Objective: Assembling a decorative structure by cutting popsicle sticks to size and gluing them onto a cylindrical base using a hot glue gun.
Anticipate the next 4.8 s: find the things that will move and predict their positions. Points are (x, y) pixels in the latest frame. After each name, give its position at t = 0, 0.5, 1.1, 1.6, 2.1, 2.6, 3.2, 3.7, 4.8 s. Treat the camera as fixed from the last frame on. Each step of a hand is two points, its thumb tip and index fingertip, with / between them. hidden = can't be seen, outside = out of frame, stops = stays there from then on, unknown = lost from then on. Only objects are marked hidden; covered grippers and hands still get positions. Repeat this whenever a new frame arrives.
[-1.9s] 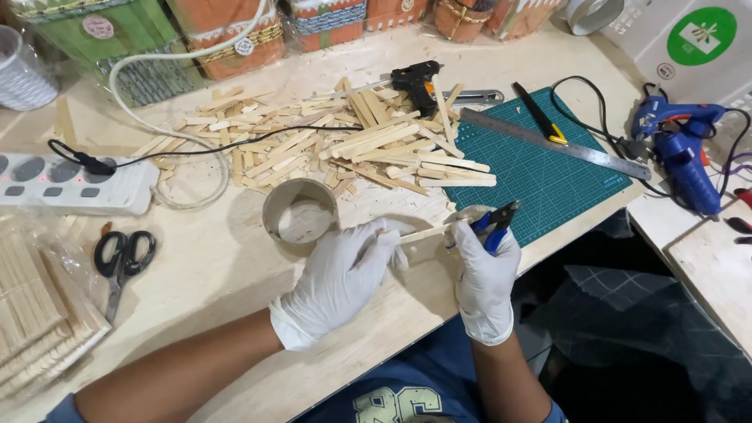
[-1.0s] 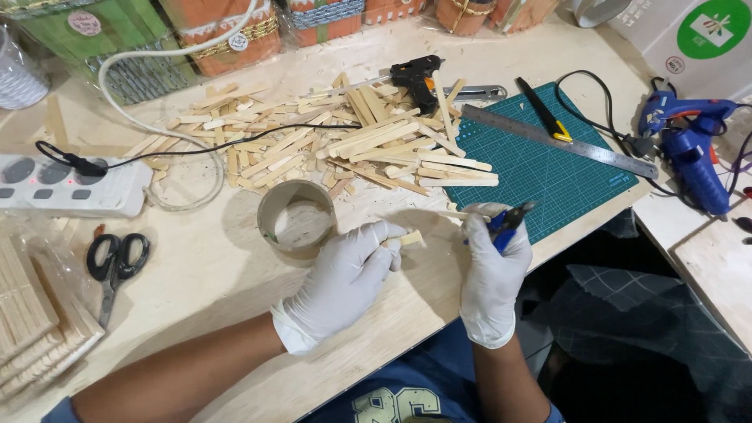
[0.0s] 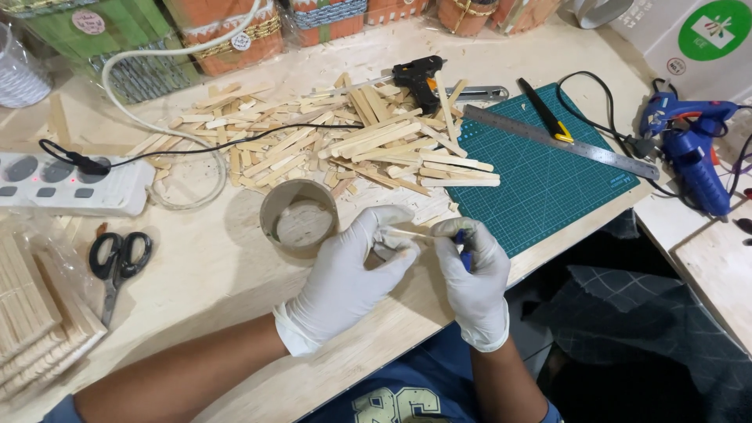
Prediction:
blue-handled cutting pliers: (464, 249) (464, 250) (440, 257) (439, 259) (441, 238) (427, 225) (471, 190) (452, 143) (457, 146)
wooden popsicle stick: (408, 234) (399, 236) (394, 232) (400, 243) (384, 223) (380, 223) (415, 200) stops
left hand: (412, 250)/(410, 224) (406, 235)/(406, 255) (402, 232)/(403, 247) (399, 235)/(413, 239) (383, 226)/(391, 235) (382, 228)/(386, 237) (416, 203)/(421, 205) (406, 201)/(412, 213) (408, 198)/(424, 197)
right hand: (433, 238)/(436, 233) (428, 244)/(427, 246) (403, 249)/(405, 246) (405, 261)/(402, 251) (418, 260)/(428, 248) (414, 256)/(418, 216) (429, 211)/(430, 186) (423, 182)/(426, 172) (427, 166)/(427, 165)

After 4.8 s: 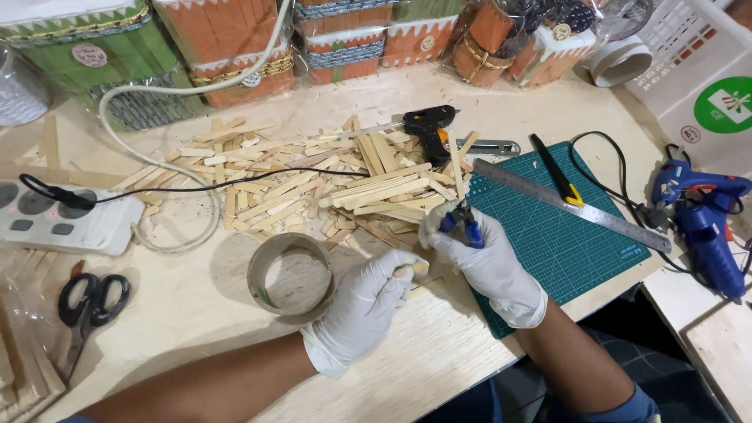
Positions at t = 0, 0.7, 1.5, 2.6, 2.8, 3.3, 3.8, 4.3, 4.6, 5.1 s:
blue-handled cutting pliers: (463, 222) (425, 276) (421, 286) (421, 288) (423, 287) (420, 289) (428, 302) (437, 291) (420, 290) (423, 290)
wooden popsicle stick: (414, 270) (394, 277) (393, 278) (394, 278) (393, 275) (392, 283) (399, 294) (394, 284) stops
left hand: (406, 271)/(424, 269) (392, 281)/(396, 278) (396, 287)/(401, 280) (396, 286)/(401, 279) (396, 282)/(400, 281) (397, 290)/(398, 293) (401, 302)/(401, 300) (396, 293)/(396, 291) (395, 290)/(393, 291) (401, 294)/(399, 293)
right hand: (429, 240)/(429, 237) (429, 291)/(420, 281) (428, 306)/(412, 288) (425, 306)/(414, 283) (424, 303)/(416, 282) (421, 304)/(417, 293) (418, 306)/(425, 315) (431, 305)/(428, 289) (420, 307)/(416, 288) (422, 306)/(416, 294)

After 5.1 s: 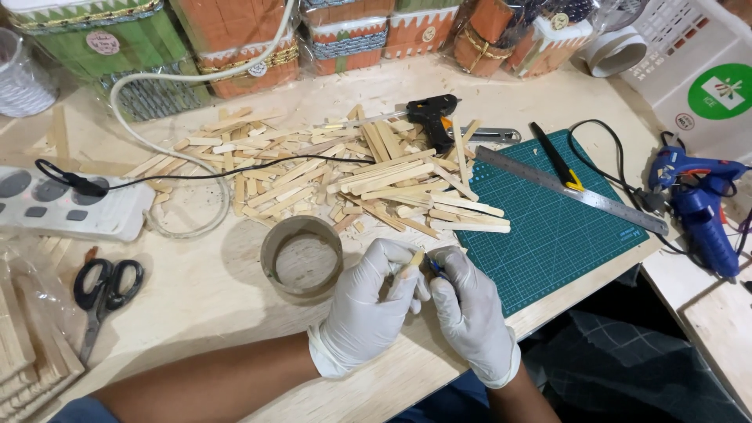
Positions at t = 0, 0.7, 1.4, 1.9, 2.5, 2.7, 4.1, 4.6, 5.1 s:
blue-handled cutting pliers: (437, 269) (441, 279) (473, 290) (482, 257) (438, 267) (473, 276) (472, 285) (469, 285) (436, 264)
wooden popsicle stick: (411, 264) (417, 269) (432, 278) (422, 259) (413, 261) (420, 267) (428, 273) (433, 276) (408, 256)
left hand: (417, 272)/(414, 271) (419, 278)/(416, 279) (417, 271)/(435, 282) (417, 267)/(425, 280) (417, 272)/(422, 271) (419, 277)/(426, 275) (421, 286)/(429, 278) (427, 287)/(424, 287) (408, 265)/(414, 262)
right hand: (437, 282)/(429, 274) (436, 282)/(435, 289) (444, 275)/(445, 278) (488, 270)/(462, 248) (440, 282)/(431, 268) (449, 274)/(451, 256) (444, 269)/(456, 259) (447, 274)/(447, 267) (441, 279)/(433, 266)

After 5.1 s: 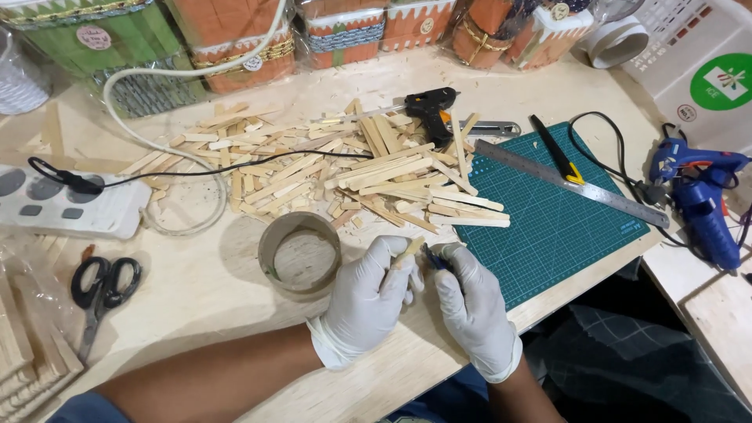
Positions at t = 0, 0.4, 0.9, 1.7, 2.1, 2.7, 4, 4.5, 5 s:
left hand: (408, 261)/(414, 259) (408, 265)/(417, 261) (411, 265)/(417, 263) (411, 265)/(417, 263) (410, 267)/(420, 260) (418, 272)/(427, 266) stops
right hand: (441, 276)/(433, 263) (443, 280)/(433, 256) (444, 280)/(431, 261) (440, 280)/(431, 255) (438, 278)/(429, 256) (438, 275)/(437, 279) (439, 281)/(428, 267) (440, 279)/(429, 260) (436, 278)/(430, 271)

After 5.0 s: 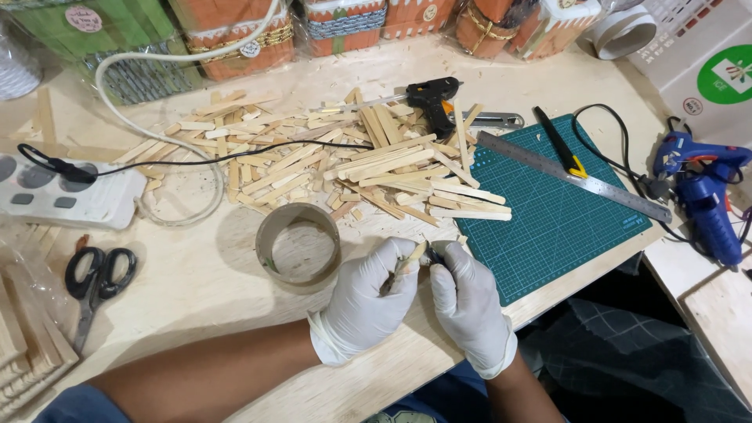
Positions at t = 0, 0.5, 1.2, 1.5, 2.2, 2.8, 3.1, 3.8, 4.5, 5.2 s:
blue-handled cutting pliers: (434, 256) (442, 247) (488, 267) (492, 232) (460, 243) (455, 248) (467, 242) (470, 130) (466, 142) (451, 151)
wooden popsicle stick: (414, 256) (414, 254) (431, 266) (427, 249) (425, 264) (432, 272) (417, 264) (439, 118) (435, 107) (443, 119)
left hand: (412, 265)/(418, 258) (411, 267)/(419, 265) (417, 260)/(425, 282) (420, 257)/(423, 264) (427, 269)/(435, 258) (423, 284)/(420, 278) (409, 276)/(400, 274) (440, 137)/(433, 118) (432, 118)/(454, 116) (438, 127)/(449, 142)
right hand: (434, 269)/(428, 263) (437, 256)/(438, 255) (452, 261)/(458, 254) (476, 231)/(478, 210) (437, 240)/(441, 219) (444, 260)/(449, 233) (447, 250)/(455, 222) (422, 144)/(438, 126) (481, 144)/(455, 121) (468, 152)/(443, 134)

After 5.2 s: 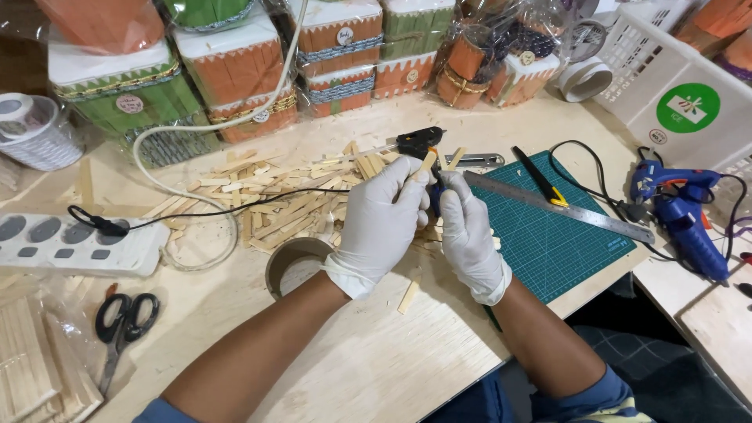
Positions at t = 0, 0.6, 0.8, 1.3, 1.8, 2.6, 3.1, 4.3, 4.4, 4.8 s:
blue-handled cutting pliers: (436, 190) (438, 191) (436, 190) (443, 191) (436, 190) (436, 193) (435, 190) (438, 191) (440, 191) (453, 183)
wooden popsicle stick: (425, 165) (425, 169) (423, 169) (428, 170) (424, 173) (424, 173) (424, 173) (427, 177) stops
left hand: (421, 171)/(432, 182) (422, 176)/(433, 187) (420, 177)/(431, 188) (425, 179)/(429, 174) (423, 182)/(434, 187) (421, 183)/(429, 184) (418, 183)/(427, 185) (422, 187)/(427, 188) stops
right hand: (450, 190)/(428, 177) (451, 190)/(430, 181) (447, 193)/(431, 183) (445, 196)/(433, 203) (440, 198)/(431, 214) (449, 195)/(432, 195) (446, 197)/(427, 185) (446, 198)/(431, 216) (448, 196)/(432, 217) (462, 183)/(431, 203)

